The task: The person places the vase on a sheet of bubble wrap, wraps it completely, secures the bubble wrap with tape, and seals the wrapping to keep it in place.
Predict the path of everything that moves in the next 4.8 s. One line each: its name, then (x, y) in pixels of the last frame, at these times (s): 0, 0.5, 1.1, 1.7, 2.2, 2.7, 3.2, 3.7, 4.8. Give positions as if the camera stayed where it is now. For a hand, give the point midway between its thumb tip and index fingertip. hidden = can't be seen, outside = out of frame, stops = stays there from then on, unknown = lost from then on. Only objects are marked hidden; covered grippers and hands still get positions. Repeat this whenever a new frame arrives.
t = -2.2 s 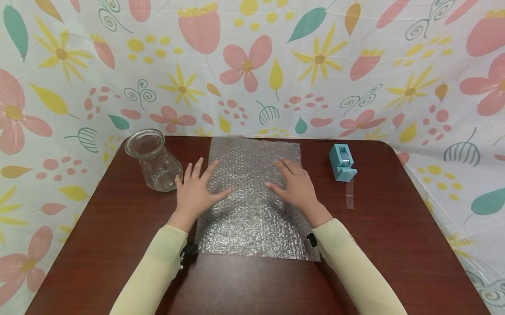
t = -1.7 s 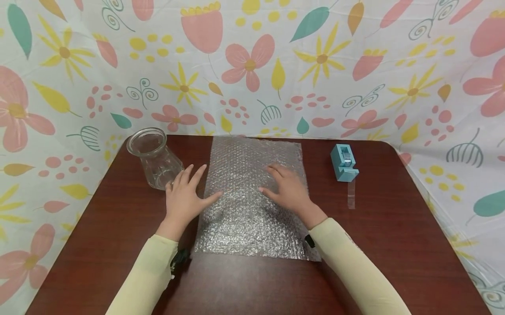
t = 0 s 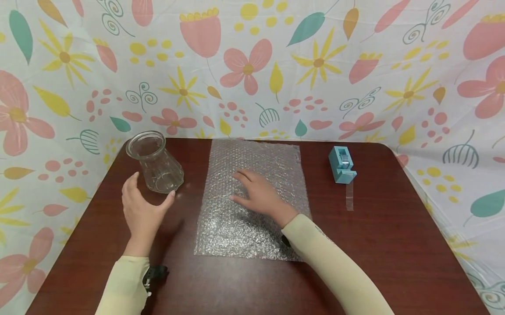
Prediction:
clear glass vase: (157, 164) (157, 164) (157, 164) (157, 164) (157, 163) (158, 164) (162, 161) (170, 156) (200, 166)
left hand: (164, 183) (159, 174) (160, 171) (166, 168) (167, 167) (169, 168) (170, 165) (172, 165) (198, 168)
right hand: (239, 185) (233, 185) (228, 185) (226, 186) (226, 187) (225, 185) (227, 177) (232, 169) (229, 163)

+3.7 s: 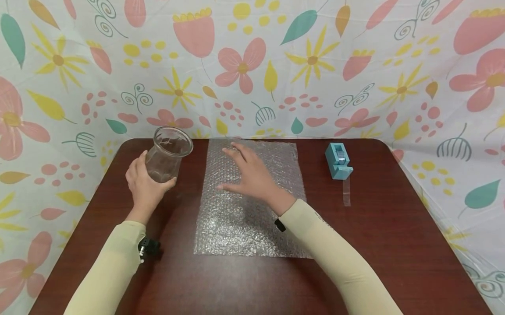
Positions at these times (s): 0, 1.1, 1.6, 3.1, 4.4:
clear glass vase: (166, 157) (197, 165) (200, 165) (220, 165) (236, 173)
left hand: (170, 165) (195, 168) (203, 167) (226, 166) (241, 175)
right hand: (229, 168) (226, 162) (223, 165) (236, 168) (253, 172)

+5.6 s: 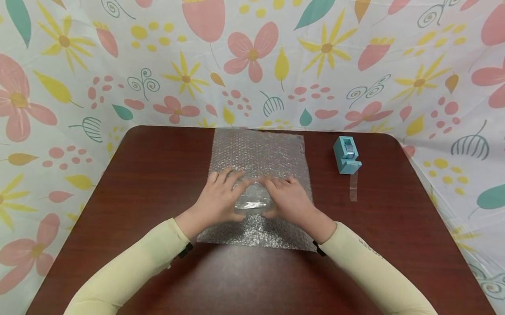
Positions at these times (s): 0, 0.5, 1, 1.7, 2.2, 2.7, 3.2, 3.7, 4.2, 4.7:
clear glass vase: (251, 196) (251, 208) (254, 215) stops
left hand: (257, 199) (257, 211) (257, 217) (258, 218) (260, 215) (262, 215) (263, 216) (263, 214) stops
right hand: (269, 197) (272, 209) (274, 217) (273, 220) (274, 218) (274, 217) (273, 215) (291, 234) (287, 229) (283, 222)

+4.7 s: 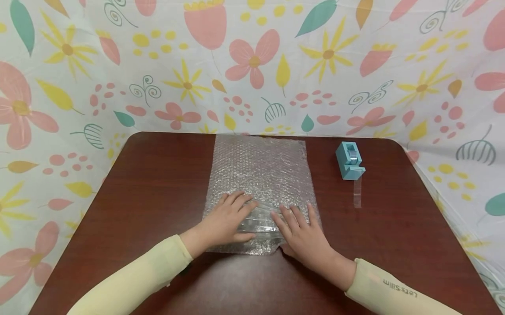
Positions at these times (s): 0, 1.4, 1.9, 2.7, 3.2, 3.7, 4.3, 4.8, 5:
left hand: (265, 219) (255, 223) (255, 222) (254, 219) (253, 217) (253, 218) (249, 215) (246, 219) (245, 221)
right hand: (286, 230) (286, 221) (296, 226) (299, 217) (292, 228) (290, 224) (286, 217) stops

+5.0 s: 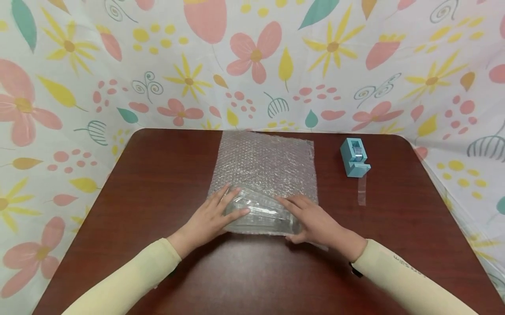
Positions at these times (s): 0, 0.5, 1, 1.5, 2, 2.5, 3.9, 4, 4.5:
clear glass vase: (260, 212) (260, 213) (261, 210) (263, 207) (264, 201) stops
left hand: (245, 219) (248, 221) (255, 217) (261, 209) (263, 198) (272, 210) stops
right hand: (290, 217) (290, 216) (289, 210) (289, 207) (289, 204) (290, 203) stops

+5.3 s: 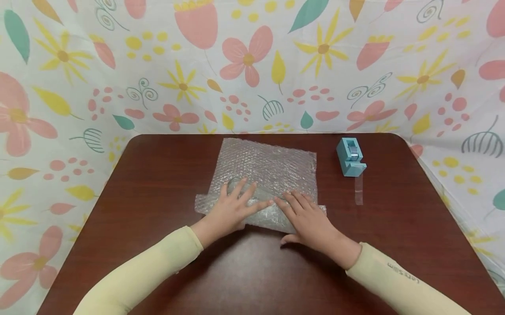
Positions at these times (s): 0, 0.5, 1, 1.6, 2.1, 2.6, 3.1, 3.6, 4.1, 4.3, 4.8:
left hand: (266, 212) (273, 211) (277, 210) (271, 200) (269, 208) (265, 206) (269, 208) (272, 210) (269, 211) (267, 210) (262, 203)
right hand: (287, 221) (286, 209) (287, 202) (287, 198) (286, 206) (282, 204) (284, 202) (284, 200) (274, 206) (274, 205) (272, 201)

